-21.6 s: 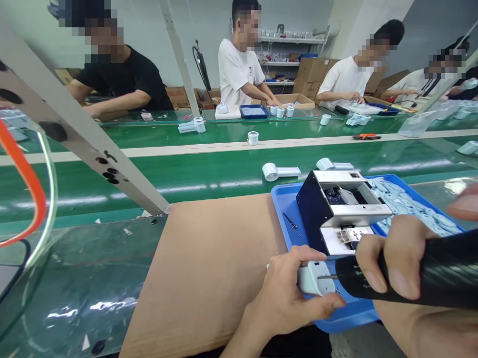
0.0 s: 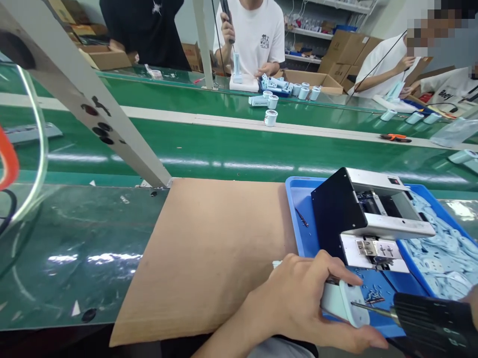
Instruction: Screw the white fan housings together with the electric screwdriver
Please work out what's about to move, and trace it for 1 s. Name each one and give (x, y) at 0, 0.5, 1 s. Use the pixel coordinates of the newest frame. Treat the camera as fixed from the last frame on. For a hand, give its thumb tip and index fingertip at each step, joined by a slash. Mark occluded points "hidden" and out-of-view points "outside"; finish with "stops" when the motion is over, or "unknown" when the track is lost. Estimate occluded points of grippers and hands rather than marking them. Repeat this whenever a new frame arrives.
white fan housing: (340, 299) (332, 296) (327, 287)
left hand: outside/(352, 274) (383, 356)/(340, 279) (364, 325)/(336, 268)

